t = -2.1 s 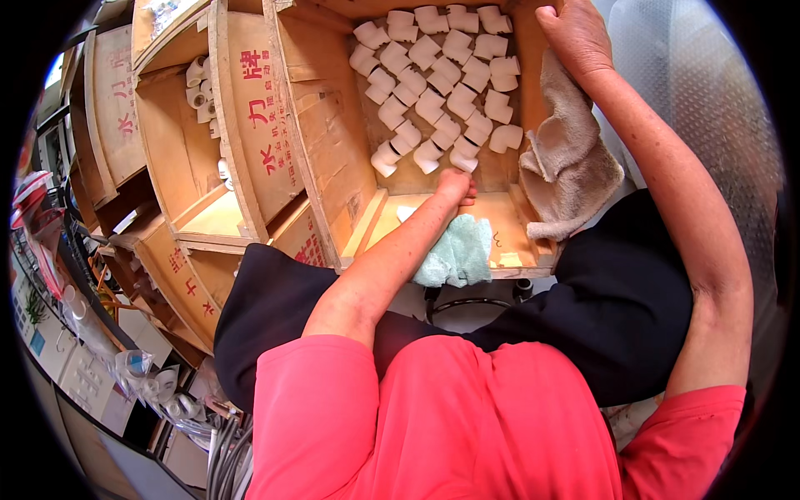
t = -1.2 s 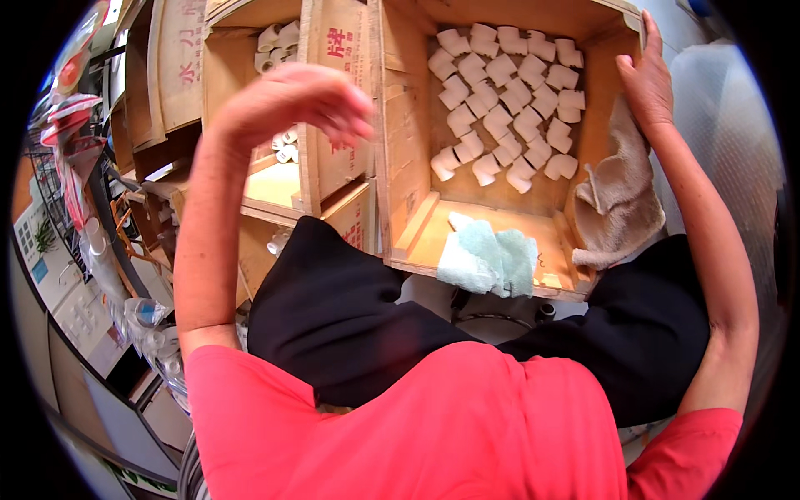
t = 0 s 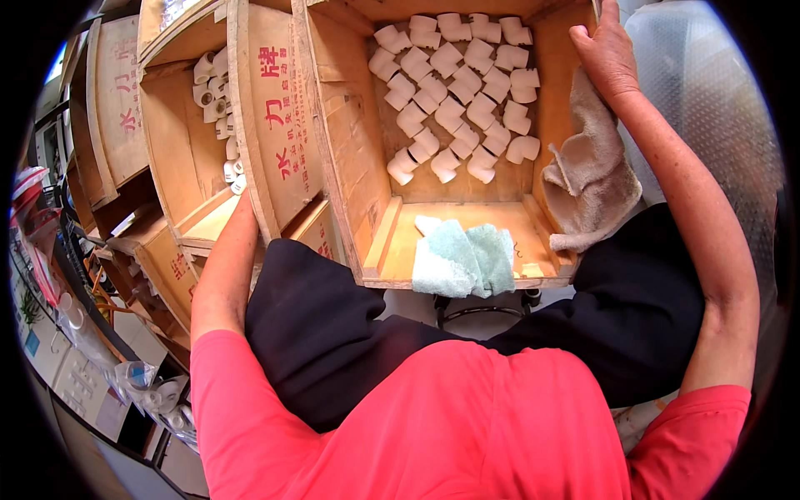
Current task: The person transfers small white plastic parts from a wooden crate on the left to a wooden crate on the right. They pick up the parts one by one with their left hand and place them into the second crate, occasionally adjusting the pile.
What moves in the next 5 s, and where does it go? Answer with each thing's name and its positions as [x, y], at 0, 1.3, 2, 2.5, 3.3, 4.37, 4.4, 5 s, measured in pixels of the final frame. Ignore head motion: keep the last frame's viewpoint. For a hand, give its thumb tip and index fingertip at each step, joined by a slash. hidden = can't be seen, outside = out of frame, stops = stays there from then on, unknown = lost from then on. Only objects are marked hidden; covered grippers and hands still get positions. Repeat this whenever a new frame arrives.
white plastic elbow fitting: hidden [181, 53] [520, 173] [520, 183] [509, 179] stops
left hand: [275, 161]/[265, 158] [132, 107]/[200, 49] [512, 190]/[509, 175] [512, 199]/[515, 177] [504, 200]/[507, 194] [512, 194]/[500, 168] [512, 193]/[499, 166] [516, 194]/[506, 169]

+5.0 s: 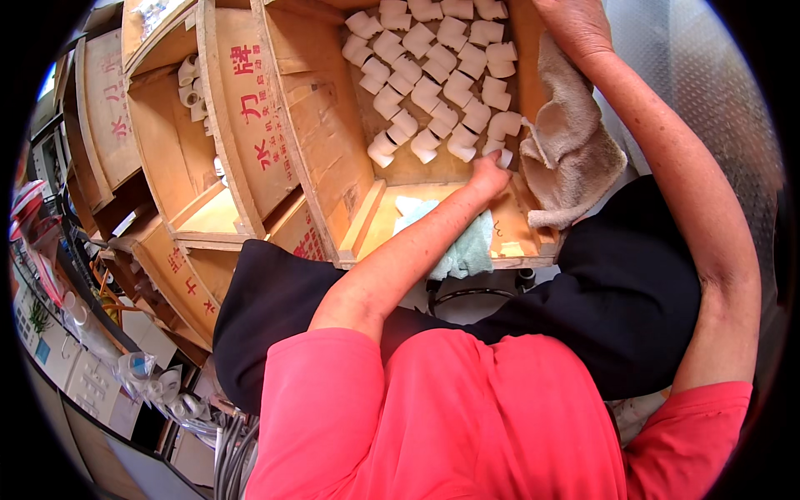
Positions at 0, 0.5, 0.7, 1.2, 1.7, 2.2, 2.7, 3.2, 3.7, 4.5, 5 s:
left hand: [506, 174]/[496, 148] [499, 181]/[496, 168] [473, 181]/[468, 172] [470, 171]/[462, 162] [457, 174]/[454, 172] [423, 164]/[417, 159] [391, 155]/[381, 143] [386, 145]/[383, 136] [393, 160]/[379, 139] [191, 124]/[199, 119] [237, 104]/[229, 103]

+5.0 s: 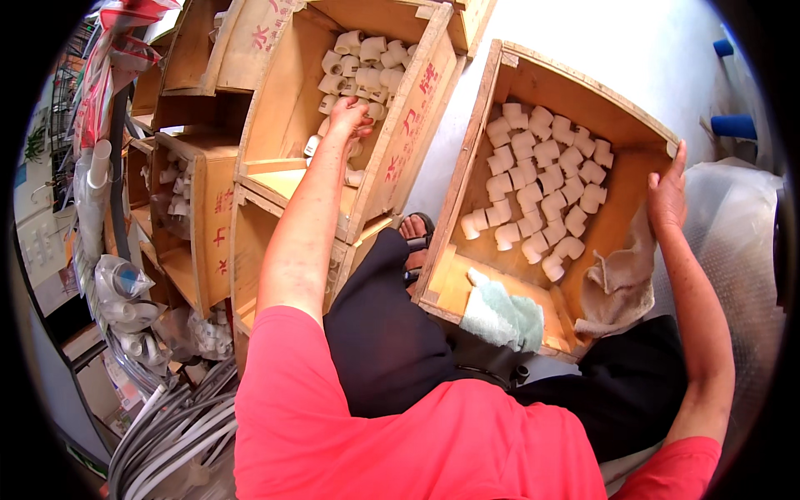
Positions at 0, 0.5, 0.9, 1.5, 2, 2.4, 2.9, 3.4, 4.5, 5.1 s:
white plastic elbow fitting: hidden hidden hidden [339, 97] [356, 84] [553, 214] [511, 273] [514, 268] [518, 274] [517, 279]
left hand: [369, 105]/[356, 98] [358, 89]/[358, 75] [373, 84]/[349, 78] [352, 101]/[343, 90] [349, 90]/[352, 71] [549, 212]/[543, 203] [518, 261]/[503, 267] [513, 267]/[503, 270] [508, 281]/[516, 268] [523, 273]/[518, 269]

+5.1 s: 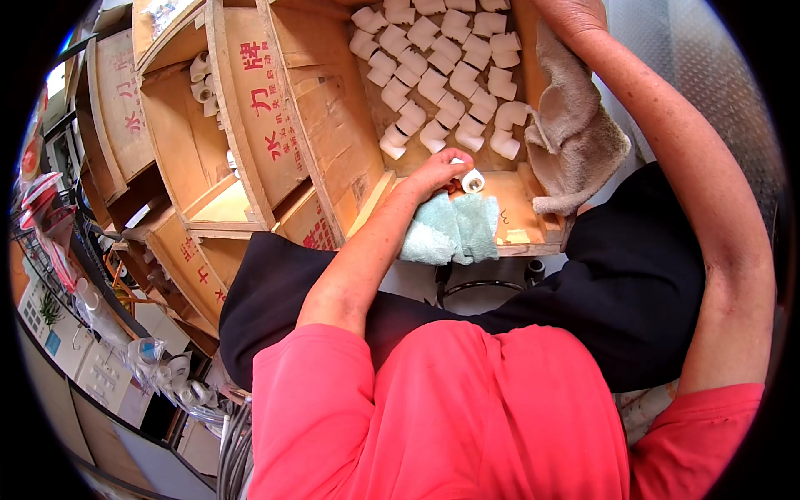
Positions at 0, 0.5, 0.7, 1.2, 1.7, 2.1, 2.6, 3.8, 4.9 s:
white plastic elbow fitting: [469, 176] [476, 171] [480, 171] [465, 163] [455, 161] [449, 160] stops
left hand: [474, 167]/[470, 164] [481, 172]/[480, 163] [484, 176]/[481, 166] [469, 170]/[466, 167] [458, 167]/[455, 167] [448, 177]/[437, 171] [443, 171]/[432, 158] [198, 137]/[204, 136] [283, 126]/[270, 118]

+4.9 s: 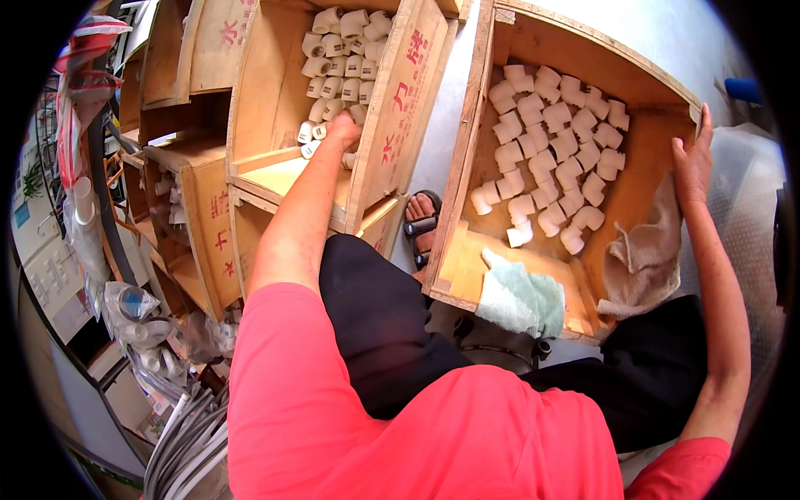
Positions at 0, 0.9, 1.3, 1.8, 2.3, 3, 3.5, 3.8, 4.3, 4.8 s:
white plastic elbow fitting: hidden hidden hidden [325, 80] [503, 127] [498, 209] [495, 230] [493, 229] [488, 225] [486, 223]
left hand: [366, 125]/[353, 109] [381, 124]/[367, 113] [374, 112]/[362, 103] [317, 92]/[309, 78] [480, 125]/[493, 93] [489, 234]/[489, 216] [498, 244]/[487, 225] [492, 242]/[487, 219] [487, 236]/[476, 217] [476, 221]/[468, 213]

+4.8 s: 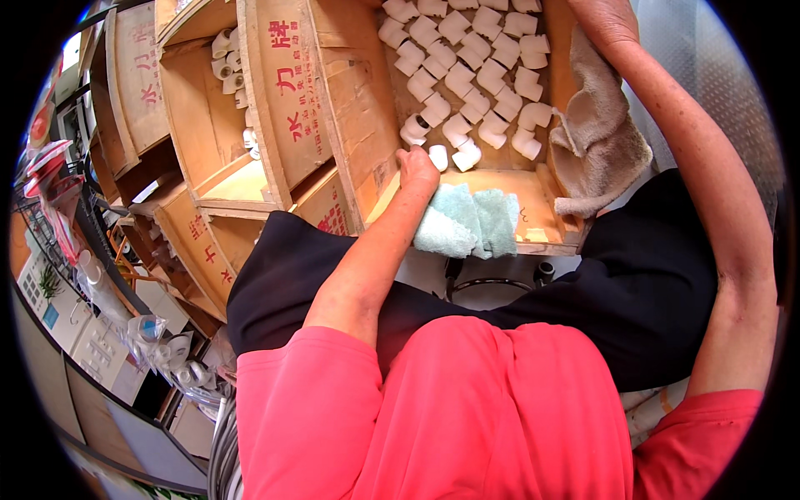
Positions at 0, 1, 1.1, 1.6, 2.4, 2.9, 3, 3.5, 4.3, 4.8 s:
left hand: [425, 158]/[418, 153] [430, 167]/[412, 156] [431, 166]/[413, 156] [429, 151]/[411, 150] [431, 145]/[407, 143] [451, 154]/[410, 145] [450, 152]/[409, 144] [438, 141]/[411, 148] [446, 151]/[426, 153] [440, 134]/[434, 135]

